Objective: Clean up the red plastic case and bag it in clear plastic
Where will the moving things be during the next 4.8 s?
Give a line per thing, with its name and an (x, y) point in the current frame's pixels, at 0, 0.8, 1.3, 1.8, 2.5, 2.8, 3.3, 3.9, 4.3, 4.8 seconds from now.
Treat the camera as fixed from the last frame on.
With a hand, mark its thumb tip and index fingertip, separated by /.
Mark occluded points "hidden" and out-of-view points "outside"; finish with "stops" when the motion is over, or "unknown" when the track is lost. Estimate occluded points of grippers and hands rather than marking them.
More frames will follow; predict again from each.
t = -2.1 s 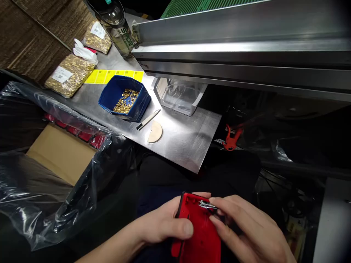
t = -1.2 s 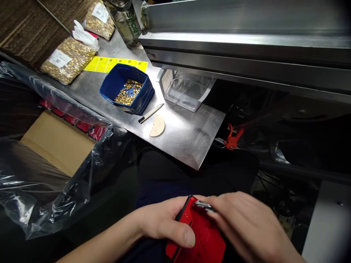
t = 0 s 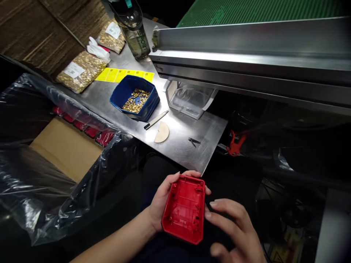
red and black plastic case: (184, 209) (209, 201) (198, 207) (169, 202) (152, 199) (160, 202) (186, 219) (184, 215) stops
beige half-round pad: (162, 132) (162, 132) (162, 132) (162, 132) (185, 155) (194, 215) (198, 228) (200, 216) (192, 214) (192, 214)
left hand: (182, 172)/(200, 178) (200, 199)/(203, 176) (198, 198)/(197, 180) (167, 182)/(179, 174) (143, 179)/(159, 174) (152, 186)/(171, 174) (187, 186)/(197, 186) (184, 183)/(194, 187) (185, 183)/(194, 189) (183, 183)/(194, 196)
right hand: (217, 258)/(209, 221) (223, 187)/(218, 199) (216, 183)/(201, 181) (189, 173)/(183, 170) (179, 161)/(177, 155) (197, 225)/(189, 216) (205, 236)/(198, 231) (205, 227)/(203, 230) (202, 226)/(202, 230) (202, 224)/(203, 227)

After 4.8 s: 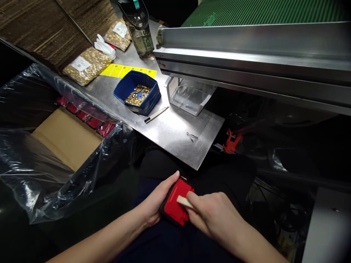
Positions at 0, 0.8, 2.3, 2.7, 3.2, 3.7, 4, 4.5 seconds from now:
red and black plastic case: (178, 202) (177, 199) (173, 199) (173, 196) (174, 196) (178, 197) (178, 197) (172, 197)
beige half-round pad: (185, 202) (189, 198) (181, 209) (175, 198) (182, 195) (173, 210) (171, 211) (199, 213)
left hand: (178, 171)/(187, 185) (179, 171)/(185, 179) (176, 169)/(184, 180) (175, 169)/(183, 179) (175, 168)/(184, 180) (181, 168)/(189, 182) (179, 169)/(188, 184) (169, 170)/(182, 174)
right hand: (194, 209)/(195, 213) (194, 209)/(194, 211) (184, 207)/(187, 207) (182, 205)/(187, 205) (188, 199)/(190, 203) (183, 214)/(181, 215) (179, 215)/(177, 216) (203, 213)/(201, 213)

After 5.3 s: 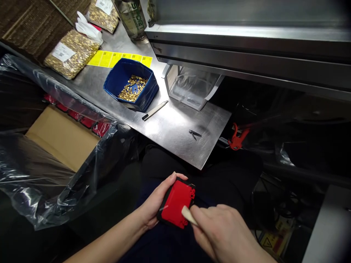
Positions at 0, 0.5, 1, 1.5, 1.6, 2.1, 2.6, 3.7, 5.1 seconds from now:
red and black plastic case: (177, 203) (178, 202) (180, 199) (172, 193) (168, 194) (164, 186) (131, 195) (152, 199) (161, 195)
beige half-round pad: (189, 216) (187, 206) (186, 202) (205, 157) (196, 160) (171, 132) stops
orange air blow gun: (239, 137) (239, 137) (239, 137) (239, 137) (239, 137) (235, 136) (229, 157) (182, 191) (235, 143)
left hand: (176, 172)/(186, 179) (179, 172)/(189, 181) (181, 171)/(190, 181) (167, 174)/(178, 169) (164, 181)/(171, 166) (172, 185)/(167, 163) (128, 181)/(140, 170) (150, 215)/(162, 175) (156, 171)/(176, 174)
right hand: (198, 218)/(194, 223) (195, 215)/(195, 221) (195, 211)/(197, 214) (203, 158)/(202, 160) (195, 153)/(194, 154) (237, 144)/(232, 135) (232, 155)/(221, 148) (196, 189)/(195, 188) (240, 142)/(229, 134)

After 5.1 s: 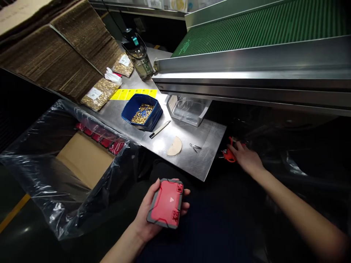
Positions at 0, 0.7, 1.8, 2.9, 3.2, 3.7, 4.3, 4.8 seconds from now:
red and black plastic case: (166, 203) (183, 209) (191, 201) (195, 193) (193, 191) (197, 184) (189, 185) (180, 188)
left hand: (162, 180)/(179, 184) (173, 204)/(189, 181) (191, 219)/(186, 176) (179, 205)/(186, 170) (182, 183)/(192, 180) (182, 181)/(198, 179) (174, 169)/(200, 180) (168, 169)/(192, 177)

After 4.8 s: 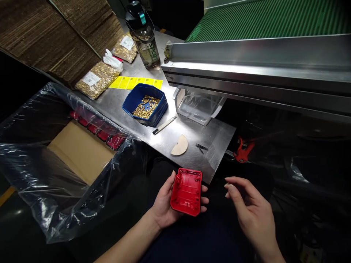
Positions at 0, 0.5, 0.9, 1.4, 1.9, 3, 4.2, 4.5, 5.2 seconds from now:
red and black plastic case: (186, 191) (174, 188) (155, 169) (166, 136) (166, 136) (166, 136) (166, 136) (166, 136) (171, 159)
small clear plastic bag: hidden hidden hidden hidden (182, 105) (233, 185) (190, 181) (152, 181) (160, 173)
left hand: (174, 171)/(202, 181) (160, 171)/(183, 175) (155, 175)/(151, 152) (168, 145)/(161, 126) unknown
right hand: (228, 188)/(225, 181) (194, 170)/(191, 169) (177, 158)/(171, 148) (182, 114)/(184, 106) (186, 120)/(179, 112) (225, 189)/(230, 195) (199, 177)/(203, 177) (174, 155)/(173, 153) (177, 167)/(177, 161)

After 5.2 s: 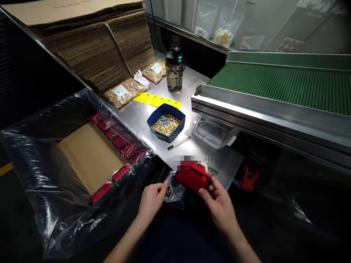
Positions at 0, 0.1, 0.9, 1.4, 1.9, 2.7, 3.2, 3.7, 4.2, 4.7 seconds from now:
red and black plastic case: (194, 178) (183, 192) (204, 192) (211, 193) (209, 193) (217, 187) (221, 187) (210, 217) (206, 228) (205, 228)
small clear plastic bag: (174, 190) (180, 188) (196, 178) (205, 181) (205, 180) (218, 183) (222, 187) (215, 219) (212, 232) (208, 231)
left hand: (168, 182)/(164, 198) (171, 181)/(167, 198) (187, 185)/(189, 190) (210, 204)/(216, 207) (208, 186)/(208, 189) (213, 197)/(212, 194) (225, 215)/(230, 217) (215, 248)/(214, 190) (198, 247)/(213, 208) (197, 230)/(211, 212)
right hand: (199, 187)/(198, 181) (193, 201)/(193, 196) (207, 203)/(208, 201) (215, 206)/(214, 204) (217, 210)/(211, 202) (223, 197)/(225, 183) (231, 194)/(229, 183) (225, 222)/(213, 198) (230, 212)/(224, 199) (222, 207)/(220, 215)

